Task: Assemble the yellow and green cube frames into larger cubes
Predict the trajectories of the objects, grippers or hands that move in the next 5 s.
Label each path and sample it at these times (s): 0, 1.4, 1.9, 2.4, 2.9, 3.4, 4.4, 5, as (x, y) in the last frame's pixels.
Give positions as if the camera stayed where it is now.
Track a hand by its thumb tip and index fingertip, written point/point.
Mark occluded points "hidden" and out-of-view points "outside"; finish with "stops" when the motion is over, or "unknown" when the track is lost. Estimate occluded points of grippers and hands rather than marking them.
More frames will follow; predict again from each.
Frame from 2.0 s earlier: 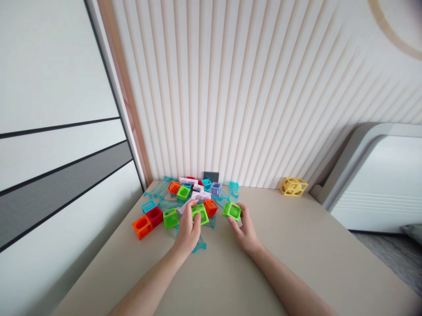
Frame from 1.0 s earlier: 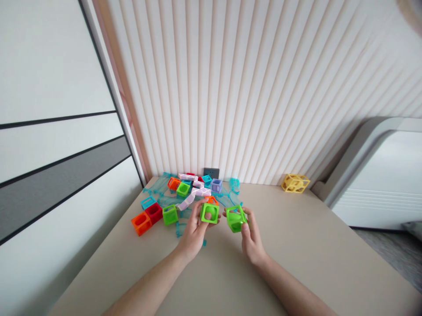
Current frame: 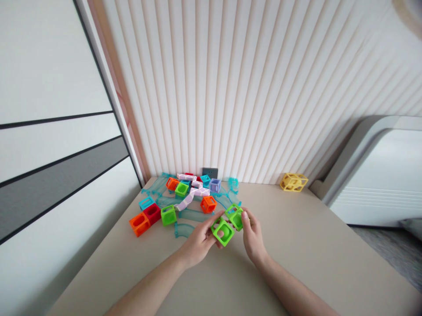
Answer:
green cube frame: (235, 217) (226, 211) (222, 209) stops
green cube frame: (168, 215) (168, 215) (168, 215) (168, 215) (168, 215) (168, 215) (174, 210) (181, 205)
left hand: (223, 231)/(225, 212) (217, 219)/(218, 205) (217, 218)/(219, 210) (219, 219)/(222, 210) (218, 222)/(219, 214) (203, 214)/(206, 202) (175, 209)/(180, 199) (182, 204)/(186, 189)
right hand: (242, 210)/(234, 214) (231, 221)/(233, 199) (229, 221)/(220, 210) (229, 222)/(224, 211) (229, 222)/(222, 212) (229, 226)/(226, 216) stops

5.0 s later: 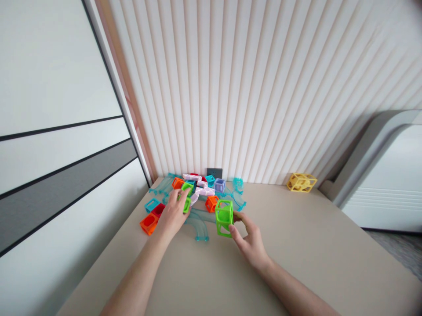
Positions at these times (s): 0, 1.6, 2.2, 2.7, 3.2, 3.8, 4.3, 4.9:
green cube frame: (225, 228) (226, 226) (229, 229) (219, 248) (221, 238) (211, 238) (207, 238) (213, 231)
green cube frame: (225, 212) (227, 209) (229, 210) (218, 226) (222, 217) (214, 216) (211, 218) (217, 212)
green cube frame: (185, 205) (197, 205) (208, 212) (210, 211) (216, 208) (222, 211) (226, 219) (232, 214)
left hand: (187, 204)/(191, 189) (203, 208)/(200, 196) (212, 211)/(200, 211) (212, 209)/(212, 214) (214, 220)/(218, 205) (210, 216)/(216, 210) (207, 212)/(221, 214) (212, 212)/(223, 218)
right hand: (230, 224)/(228, 215) (232, 221)/(229, 213) (236, 221)/(228, 213) (228, 238)/(217, 230) (229, 229)/(219, 222) (231, 225)/(225, 221) (227, 229)/(227, 212) (232, 223)/(235, 207)

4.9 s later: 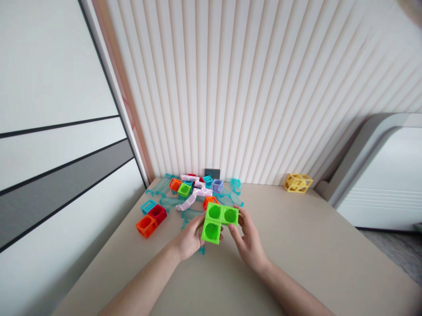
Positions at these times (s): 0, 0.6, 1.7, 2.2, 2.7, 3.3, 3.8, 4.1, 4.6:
green cube frame: (211, 232) (210, 230) (208, 229) (208, 230) (208, 232) (208, 232) (208, 238) (208, 249) (207, 249)
green cube frame: (214, 212) (213, 212) (210, 211) (211, 212) (209, 213) (209, 213) (205, 217) (209, 226) (209, 226)
green cube frame: (230, 215) (229, 214) (225, 214) (226, 215) (225, 216) (225, 216) (223, 222) (227, 237) (228, 235)
left hand: (209, 212)/(220, 218) (211, 213)/(216, 214) (212, 213)/(212, 207) (213, 215)/(211, 209) (217, 222)/(209, 207) (218, 223)/(210, 207) (210, 231)/(209, 209) (211, 246)/(213, 221) (211, 244)/(213, 220)
right hand: (230, 224)/(233, 207) (227, 222)/(232, 205) (228, 224)/(231, 204) (228, 223)/(231, 207) (227, 226)/(229, 211) (227, 227)/(230, 211) (219, 191)/(215, 188) (182, 193)/(182, 180) (185, 191)/(184, 179)

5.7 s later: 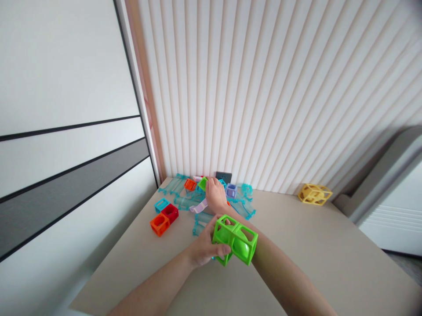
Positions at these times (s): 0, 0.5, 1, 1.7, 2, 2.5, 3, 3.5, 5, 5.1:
green cube frame: (223, 255) (224, 255) (216, 227) (218, 225) (220, 228) (216, 223) (220, 228) (220, 229) (222, 234) (222, 234)
green cube frame: (225, 232) (225, 230) (209, 210) (213, 209) (215, 210) (211, 207) (217, 211) (219, 211) (223, 216) (224, 216)
green cube frame: (244, 243) (245, 243) (224, 206) (227, 203) (230, 206) (225, 202) (232, 208) (234, 210) (239, 218) (239, 219)
green cube frame: (203, 184) (211, 178) (220, 192) (236, 221) (235, 224) (233, 223) (237, 227) (237, 228) (238, 237) (239, 237)
left hand: (231, 251)/(229, 226) (230, 250)/(229, 226) (217, 215)/(212, 204) (222, 215)/(214, 203) (223, 217)/(214, 205) (220, 213)/(213, 204) (224, 218)/(218, 206) (224, 219)/(218, 204) (227, 223)/(221, 209) (228, 224)/(222, 209)

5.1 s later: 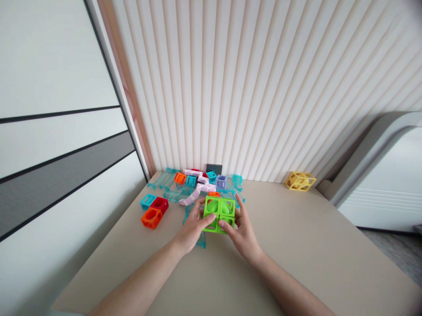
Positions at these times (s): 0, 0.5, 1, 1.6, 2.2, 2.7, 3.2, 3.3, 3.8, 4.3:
green cube frame: (228, 208) (222, 200) (221, 202) (223, 206) (223, 207) (225, 210) (224, 212) (224, 212) (224, 213) (229, 208)
green cube frame: (227, 225) (222, 216) (222, 219) (224, 223) (222, 224) (223, 229) (222, 230) (223, 230) (222, 231) (228, 225)
left hand: (216, 213)/(211, 200) (211, 207)/(207, 195) (215, 212)/(207, 197) (218, 216)/(210, 198) (218, 219)/(211, 199) (219, 220)/(212, 201) (219, 222)/(211, 204) (219, 224)/(211, 205) (219, 222)/(211, 205) (204, 204)/(213, 198)
right hand: (221, 220)/(236, 194) (227, 215)/(228, 198) (224, 218)/(225, 200) (227, 217)/(226, 203) (226, 218)/(227, 199) (227, 218)/(228, 201) (226, 221)/(228, 199) (226, 221)/(228, 199) (226, 222)/(228, 200) (234, 211)/(225, 204)

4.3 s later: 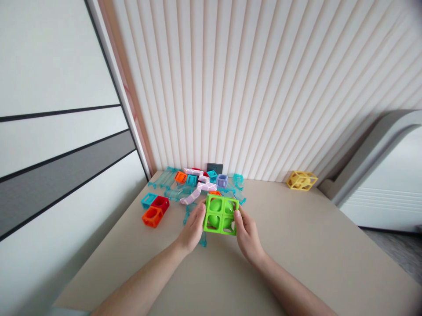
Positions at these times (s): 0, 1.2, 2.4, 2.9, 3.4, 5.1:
green cube frame: (212, 222) (210, 229) (209, 226) (209, 226) (211, 228) (213, 233)
green cube frame: (230, 207) (227, 210) (227, 210) (227, 211) (229, 214) (234, 216)
green cube frame: (229, 225) (227, 230) (225, 230) (225, 230) (227, 233) (231, 238)
left hand: (205, 203)/(213, 197) (209, 207)/(216, 213) (219, 217)/(210, 191) (219, 217)/(213, 194) (223, 229)/(215, 195) (226, 252)/(209, 197)
right hand: (235, 210)/(225, 203) (233, 213)/(223, 204) (229, 219)/(232, 199) (217, 249)/(234, 196) (217, 242)/(230, 202) (224, 256)/(237, 203)

